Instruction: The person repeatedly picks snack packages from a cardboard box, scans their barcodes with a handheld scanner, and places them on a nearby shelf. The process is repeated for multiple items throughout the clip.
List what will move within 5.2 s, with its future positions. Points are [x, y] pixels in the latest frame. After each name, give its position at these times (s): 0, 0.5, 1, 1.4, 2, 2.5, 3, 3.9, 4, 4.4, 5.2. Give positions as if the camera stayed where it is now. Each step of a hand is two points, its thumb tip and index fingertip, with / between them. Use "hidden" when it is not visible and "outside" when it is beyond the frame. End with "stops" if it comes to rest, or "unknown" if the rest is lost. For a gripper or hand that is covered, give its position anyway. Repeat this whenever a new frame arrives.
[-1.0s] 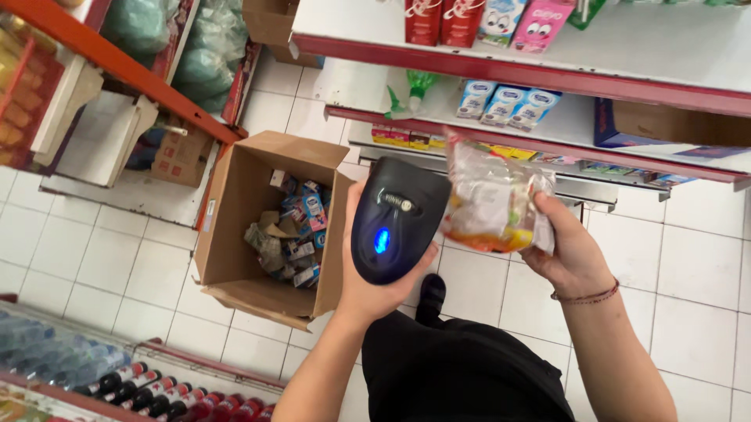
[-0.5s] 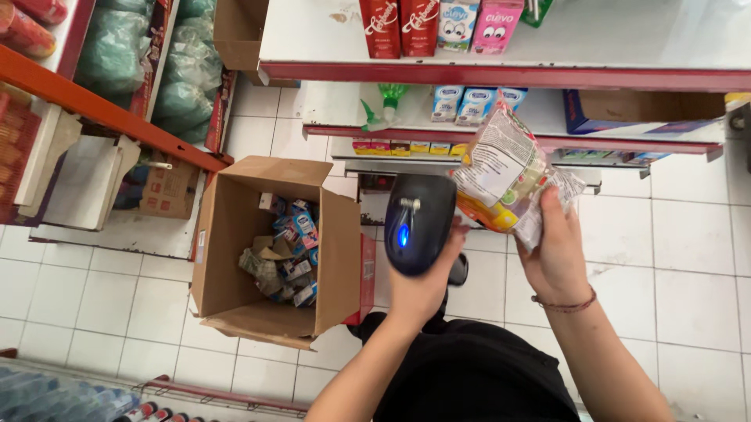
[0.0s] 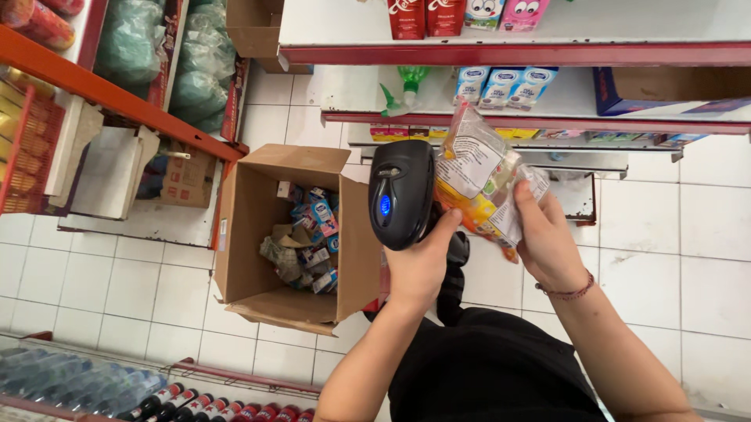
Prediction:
black handheld barcode scanner: [400, 195] [441, 258] [485, 299] [514, 256] [440, 200] [316, 8] outside [305, 74] [320, 141] [362, 300] [267, 265]
red and clear jelly snack bag: [486, 179] [481, 172] [507, 159] [503, 144] [539, 134] outside outside outside hidden hidden hidden
left hand: [458, 212]/[442, 198] [455, 287]/[429, 240] [481, 333]/[474, 282] [510, 292]/[515, 228] [485, 242]/[494, 183] [388, 50]/outside outside [355, 100]/[327, 68] [359, 163]/[335, 143] [383, 300]/[383, 304] [281, 266]/[282, 273]
right hand: [526, 184]/[496, 179] [521, 170]/[504, 155] [543, 159]/[541, 140] [525, 184]/[537, 148] [558, 155]/[635, 44] outside outside outside [413, 34]/[416, 5] [396, 222]/[390, 209] [323, 252]/[299, 221]

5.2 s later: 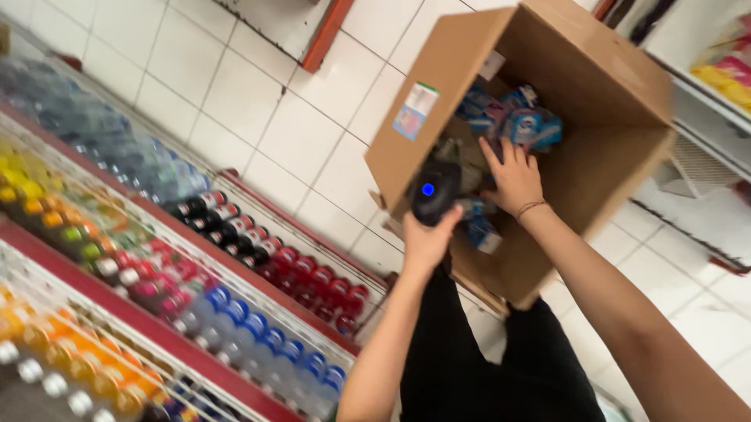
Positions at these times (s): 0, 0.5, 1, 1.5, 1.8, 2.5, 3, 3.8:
black handheld barcode scanner: [435, 192] [451, 180] [442, 175] [436, 172] [439, 173] [437, 172] stops
left hand: [459, 209]/[449, 214] [461, 203]/[456, 187] [454, 199]/[452, 189] [449, 195]/[445, 182] [453, 195]/[448, 179] [450, 196]/[446, 182] [445, 199]/[440, 186] [443, 194]/[437, 178]
right hand: [484, 198]/[483, 142] [460, 177]/[447, 151] [456, 170]/[475, 130] [450, 163]/[479, 136] [490, 198]/[496, 178] [457, 167]/[452, 146] [443, 149]/[438, 144] [472, 163]/[473, 160]

